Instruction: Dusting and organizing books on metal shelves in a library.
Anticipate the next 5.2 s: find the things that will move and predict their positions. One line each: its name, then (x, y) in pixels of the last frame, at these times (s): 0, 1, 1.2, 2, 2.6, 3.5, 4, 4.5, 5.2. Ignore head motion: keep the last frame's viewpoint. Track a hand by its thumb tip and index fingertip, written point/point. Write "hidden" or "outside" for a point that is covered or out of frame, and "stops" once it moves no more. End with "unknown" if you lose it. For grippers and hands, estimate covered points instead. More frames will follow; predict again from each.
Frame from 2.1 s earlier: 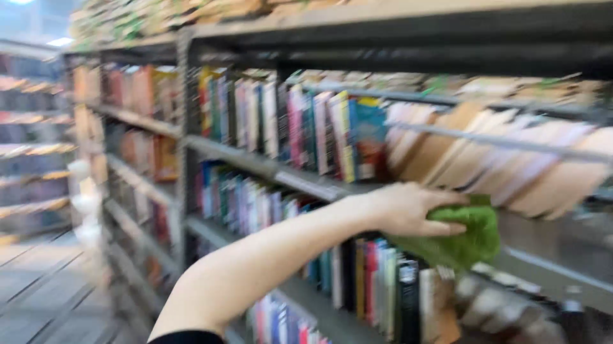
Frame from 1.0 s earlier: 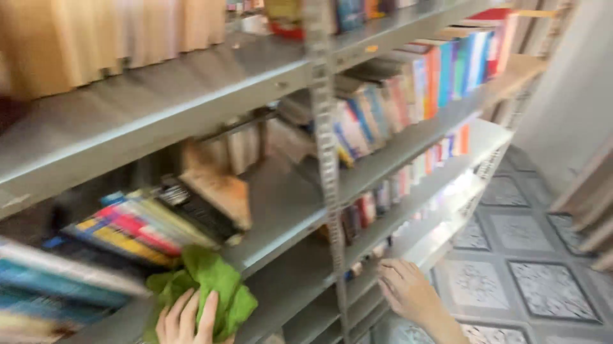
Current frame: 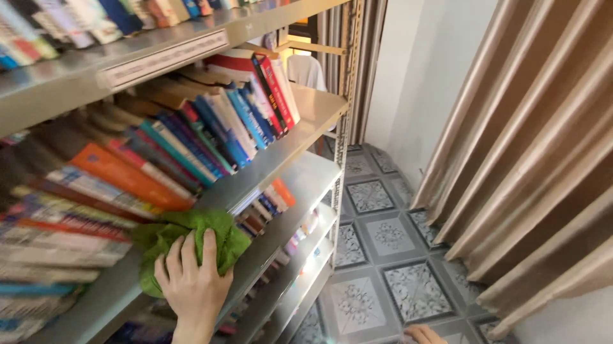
green cleaning cloth: (192, 248) (295, 157) (310, 192) (316, 189) (329, 175) (319, 189) (322, 189) (211, 316) outside
left hand: (223, 259)/(208, 232) (309, 168)/(310, 157) (322, 204)/(318, 185) (326, 194)/(313, 183) (340, 182)/(326, 171) (337, 198)/(322, 188) (339, 196)/(328, 196) (231, 317)/(205, 323) outside
right hand: (409, 336)/(407, 330) (345, 168)/(341, 158) (349, 133)/(356, 117) (346, 136)/(335, 130) (345, 139)/(338, 140) (342, 135)/(334, 124) (347, 135)/(346, 120) (322, 174)/(321, 162) (298, 203)/(296, 193)

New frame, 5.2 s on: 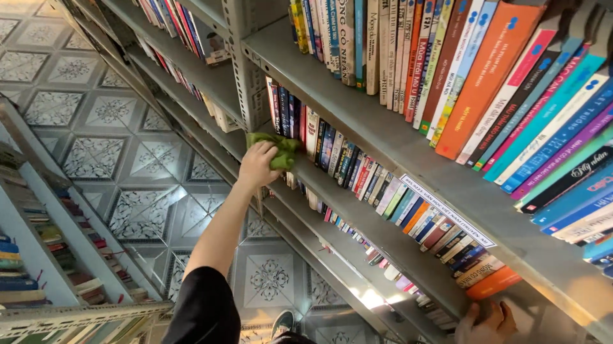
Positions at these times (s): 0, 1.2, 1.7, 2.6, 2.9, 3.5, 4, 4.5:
green cleaning cloth: (274, 151) (385, 246) (487, 340) (518, 321) (490, 329) (514, 322) (504, 314) outside
left hand: (281, 171)/(279, 152) (377, 271)/(384, 254) outside outside/(532, 324) outside/(495, 343) outside/(537, 315) outside/(390, 334) (430, 306)/(434, 283)
right hand: (474, 306)/(492, 305) outside outside outside outside outside (479, 307)/(498, 291) (505, 329)/(525, 315)

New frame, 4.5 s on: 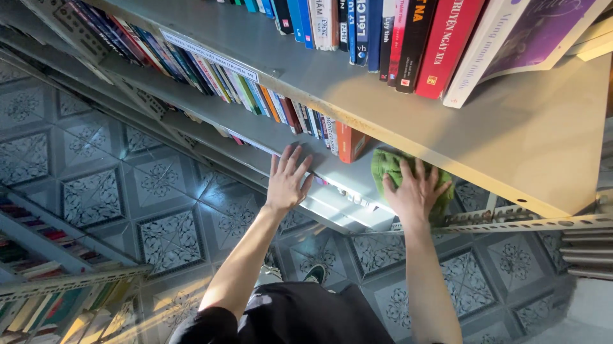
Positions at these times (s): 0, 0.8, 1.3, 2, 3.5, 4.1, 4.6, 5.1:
green cleaning cloth: (410, 183) (378, 180) (376, 174) (394, 180) (468, 157) (500, 162) (521, 111) (525, 92)
right hand: (386, 178)/(403, 160) (358, 200)/(366, 186) (353, 193)/(363, 180) (380, 178)/(388, 168) (420, 181)/(448, 153) (467, 181)/(489, 145) (484, 98)/(509, 78) (486, 78)/(517, 55)

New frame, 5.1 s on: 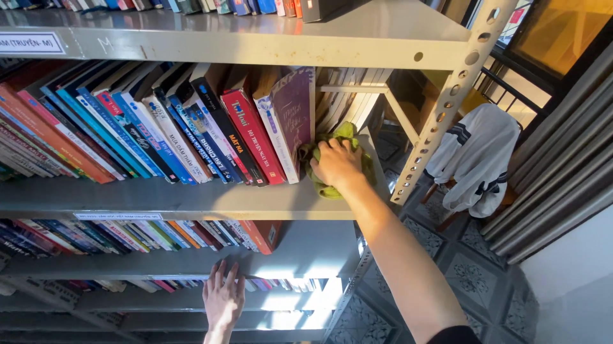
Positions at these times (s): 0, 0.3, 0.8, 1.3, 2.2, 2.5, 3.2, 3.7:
green cleaning cloth: (337, 161) (342, 184) (339, 186) (339, 188) (342, 188) (339, 162) (296, 210) (311, 199)
left hand: (243, 279)/(235, 264) (241, 279)/(234, 261) (240, 278)/(233, 262) (239, 280)/(233, 261) (240, 281)/(236, 262) (240, 281)/(234, 264) (239, 279)/(233, 259) (341, 264)/(327, 235)
right hand: (313, 161)/(323, 145) (324, 185)/(330, 171) (324, 192)/(331, 177) (320, 192)/(328, 171) (316, 186)/(322, 165) (312, 161)/(321, 142) (283, 229)/(287, 205) (324, 249)/(319, 210)

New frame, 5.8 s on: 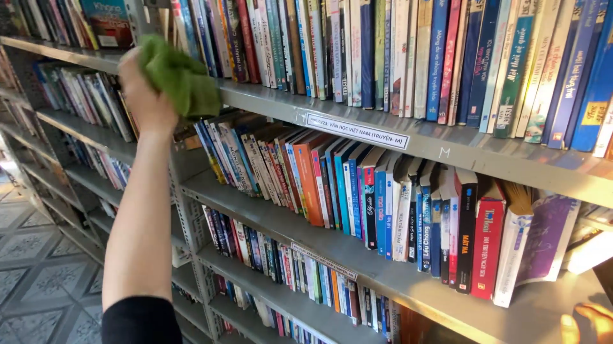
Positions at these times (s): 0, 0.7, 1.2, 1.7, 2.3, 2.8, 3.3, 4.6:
green cleaning cloth: (177, 78) (186, 80) (303, 115) (256, 108) outside outside (447, 145) (262, 98)
left hand: (166, 80)/(157, 57) (199, 76)/(194, 63) (303, 113)/(304, 87) (290, 114)/(290, 80) outside outside (468, 121)/(476, 99) (267, 79)/(263, 59)

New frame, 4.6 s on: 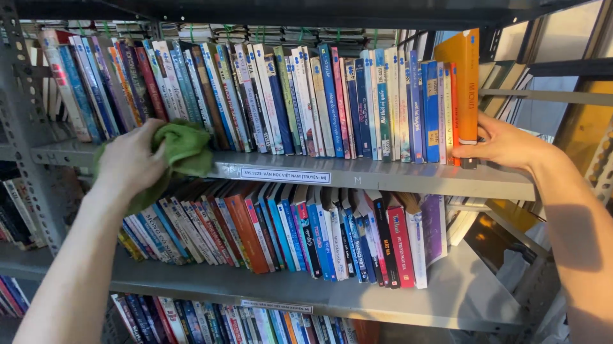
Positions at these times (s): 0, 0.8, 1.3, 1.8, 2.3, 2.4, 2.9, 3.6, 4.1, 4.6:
green cleaning cloth: (165, 161) (322, 277) (302, 286) (316, 281) (336, 266) (308, 266) (219, 292) outside outside outside
thick orange book: (465, 97) (487, 135) (487, 135) (487, 135) (487, 135) (487, 135) hidden hidden hidden hidden
left hand: (168, 141)/(159, 122) (335, 288)/(323, 244) (299, 302)/(309, 266) (316, 293)/(322, 259) (342, 275)/(359, 255) (305, 274)/(315, 250) (200, 301)/(200, 276) outside outside outside
right hand: (453, 152)/(444, 116) (453, 244)/(451, 229) (431, 220)/(435, 210) (421, 220)/(416, 207) (421, 218)/(409, 218) (415, 222)/(404, 222) (454, 271)/(461, 256) outside outside outside

